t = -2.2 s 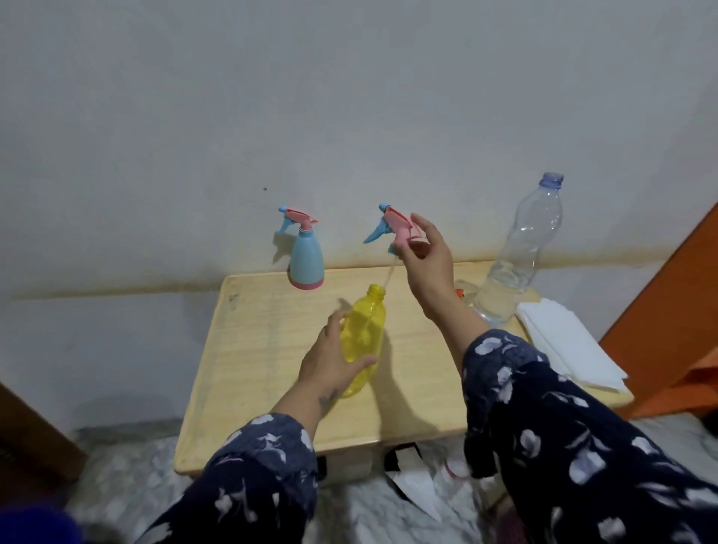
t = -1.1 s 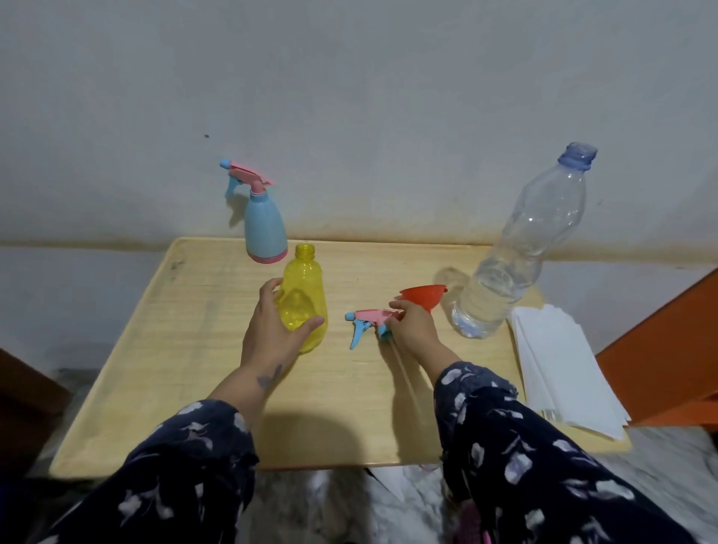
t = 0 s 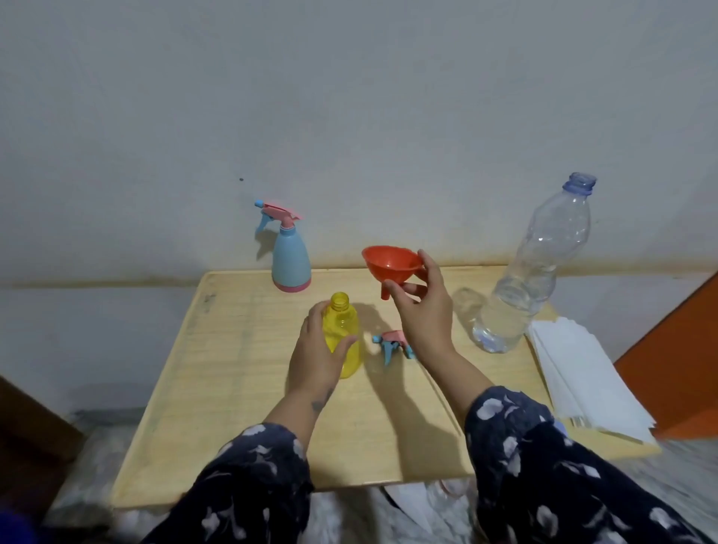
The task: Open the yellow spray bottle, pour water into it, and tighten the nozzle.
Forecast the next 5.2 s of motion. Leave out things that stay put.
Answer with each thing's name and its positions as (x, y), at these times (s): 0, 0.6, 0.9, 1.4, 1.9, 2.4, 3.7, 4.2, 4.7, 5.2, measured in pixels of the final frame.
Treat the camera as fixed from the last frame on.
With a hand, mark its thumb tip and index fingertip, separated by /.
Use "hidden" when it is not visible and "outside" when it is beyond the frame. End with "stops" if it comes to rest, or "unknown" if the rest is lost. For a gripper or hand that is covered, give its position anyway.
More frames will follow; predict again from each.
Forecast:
red funnel: (390, 266) (338, 283) stops
clear plastic water bottle: (535, 267) (535, 267) (535, 267) (535, 267) (533, 262) (477, 300) (466, 301) (464, 297) stops
right hand: (390, 282)/(420, 250) (338, 311)/(362, 267) (366, 321)/(394, 274) (500, 295)/(577, 277) (513, 254)/(590, 222) (455, 294)/(475, 214) (458, 306)/(404, 241) (456, 301)/(401, 236) stops

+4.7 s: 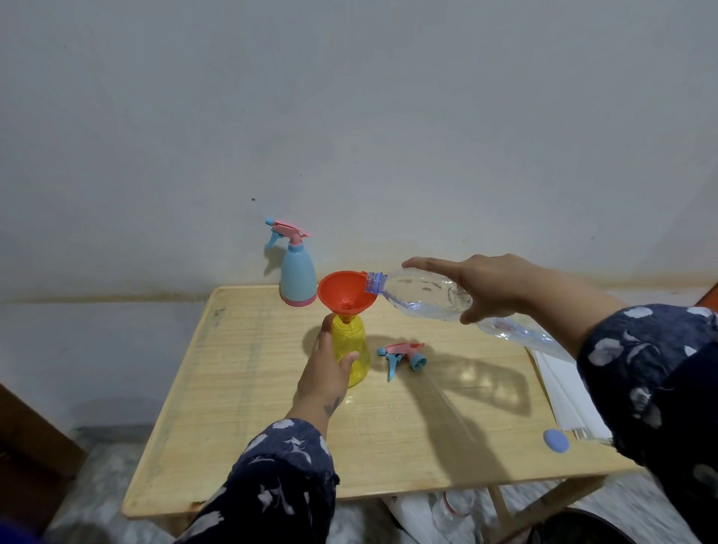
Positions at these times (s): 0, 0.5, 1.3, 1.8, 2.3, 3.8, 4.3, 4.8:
red funnel: (347, 293) (347, 293) (347, 293) (347, 293) (347, 293) (369, 272) (458, 343) (465, 343)
clear plastic water bottle: (466, 308) (465, 308) (464, 307) (498, 299) (526, 271) (532, 271) stops
right hand: (459, 311)/(405, 252) (456, 310)/(404, 251) (457, 314)/(409, 253) (476, 292)/(504, 218) (501, 264)/(567, 229) (344, 274)/(390, 265) (438, 356)/(467, 327) (407, 344)/(410, 324)

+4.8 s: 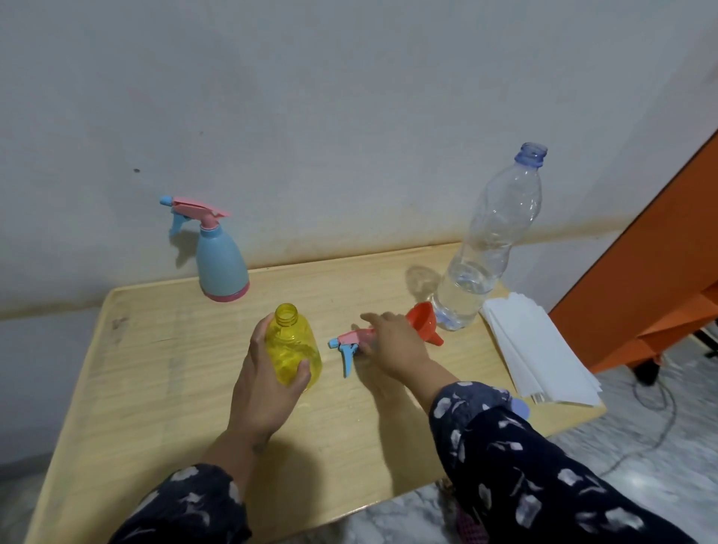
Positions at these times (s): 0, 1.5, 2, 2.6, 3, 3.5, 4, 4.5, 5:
yellow spray bottle body: (292, 345) (241, 304) (209, 347) (284, 451) (360, 517) (379, 533) (384, 507) outside outside
pink and blue spray nozzle with tube: (353, 340) (276, 122) (247, 166) (314, 284) (358, 350) (364, 375) (376, 358) (427, 398) (436, 505)
left hand: (307, 356)/(266, 313) (281, 288)/(248, 227) (262, 323)/(246, 244) (329, 413)/(292, 333) (384, 464)/(329, 388) (393, 476)/(337, 417) (404, 452)/(335, 396) (312, 479)/(300, 443) (273, 522)/(272, 489)
right hand: (362, 334)/(362, 309) (247, 161)/(290, 122) (246, 231)/(268, 165) (263, 318)/(289, 254) (328, 401)/(336, 332) (350, 408)/(337, 342) (332, 376)/(374, 295) (403, 385)/(396, 357) (409, 474)/(395, 455)

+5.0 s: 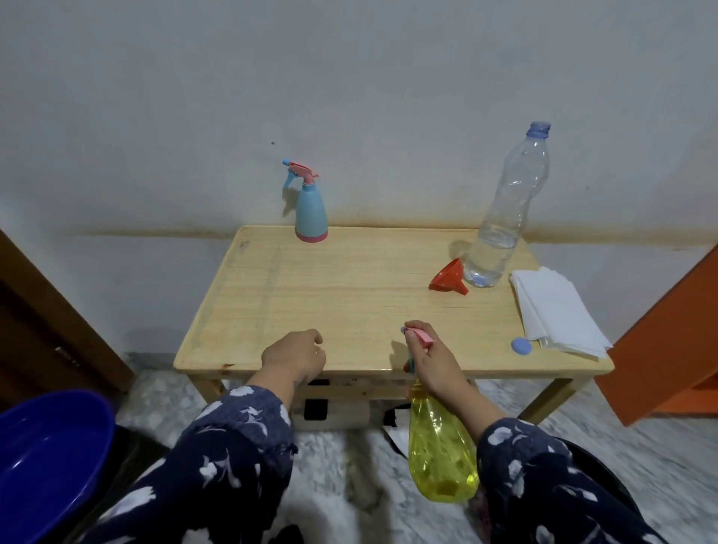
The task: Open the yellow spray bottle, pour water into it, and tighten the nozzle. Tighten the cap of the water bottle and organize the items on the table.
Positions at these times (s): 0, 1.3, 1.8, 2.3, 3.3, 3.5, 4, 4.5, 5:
yellow spray bottle body: (440, 446) (374, 297) (366, 234) (361, 214) stops
pink and blue spray nozzle with tube: (418, 338) (372, 203) (369, 166) (359, 165) stops
red funnel: (449, 277) (449, 277) (449, 277) (453, 274) (465, 267) (507, 279) stops
blue bottle cap: (521, 345) (521, 345) (521, 345) (521, 345) (521, 345) (521, 345) (539, 274) (560, 192) (543, 124)
left hand: (318, 345)/(321, 336) (386, 309)/(356, 274) (374, 239)/(351, 219) (362, 223)/(350, 208) (453, 210)/(440, 207) (529, 196)/(486, 175) (540, 190)/(501, 160) (536, 192)/(504, 173) (534, 194)/(505, 174)
right hand: (407, 327)/(402, 324) (358, 198)/(360, 181) (359, 219)/(374, 198) (360, 208)/(366, 188) (458, 266)/(456, 252) (496, 273)/(487, 264) (508, 333)/(508, 334) (556, 197)/(551, 185) (546, 120)/(533, 117)

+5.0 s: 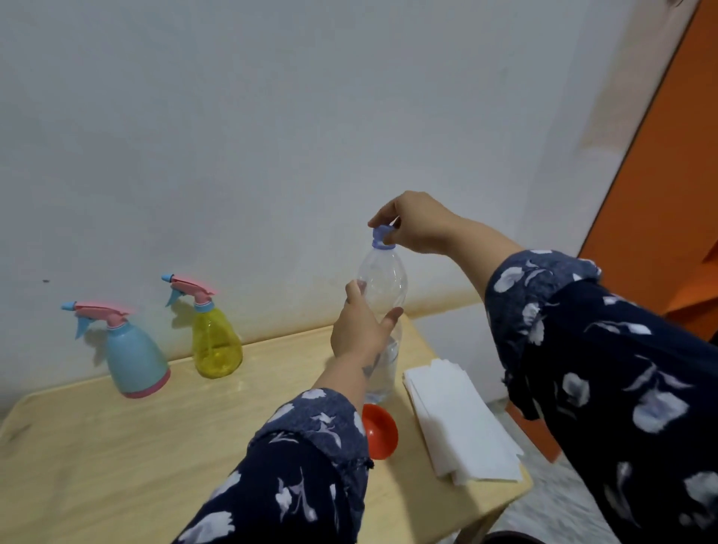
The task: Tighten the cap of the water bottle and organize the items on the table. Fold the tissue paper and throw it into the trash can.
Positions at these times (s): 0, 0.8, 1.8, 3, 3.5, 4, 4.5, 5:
red funnel: (378, 432) (378, 432) (384, 430) (347, 323) (346, 331) stops
clear plastic water bottle: (380, 314) (378, 319) (377, 314) (391, 263) (386, 260) stops
blue bottle cap: (384, 233) (383, 236) (382, 237) (399, 205) (390, 200) stops
left hand: (398, 305)/(362, 283) (395, 304)/(361, 286) (402, 419)/(356, 402) (361, 337)/(339, 314) (356, 343)/(332, 314) (398, 385)/(381, 359) (452, 435)/(439, 404) (452, 437)/(441, 408)
right hand: (385, 230)/(372, 224) (359, 231)/(384, 230) (351, 328)/(399, 284) (372, 273)/(396, 255) (369, 277)/(409, 250) (464, 384)/(465, 367) (504, 428)/(504, 427) (514, 414)/(505, 402)

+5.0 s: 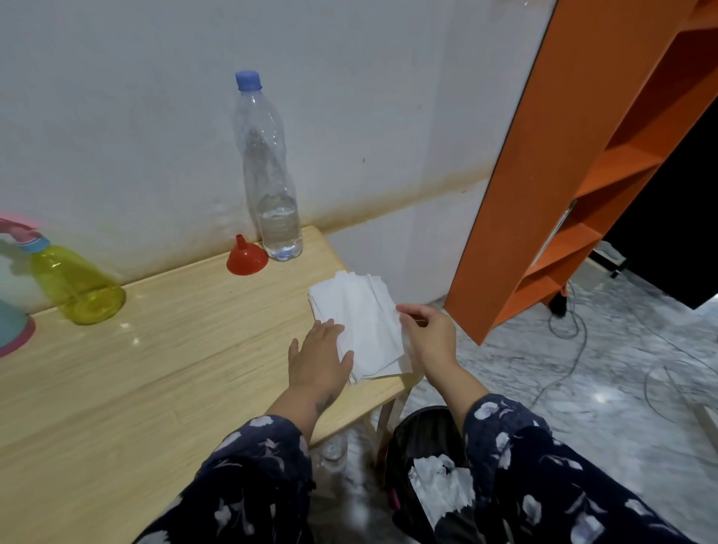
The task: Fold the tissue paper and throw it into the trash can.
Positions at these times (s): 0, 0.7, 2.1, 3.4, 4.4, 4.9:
white tissue sheet: (361, 323) (356, 316) (334, 316) outside (53, 414) (54, 407)
left hand: (348, 346)/(339, 320) (411, 352)/(392, 341) (310, 328)/(299, 315) outside outside outside/(4, 385)
right hand: (405, 316)/(398, 305) (403, 342)/(397, 326) (373, 350)/(358, 325) outside (27, 383)/(39, 350) (2, 401)/(32, 364)

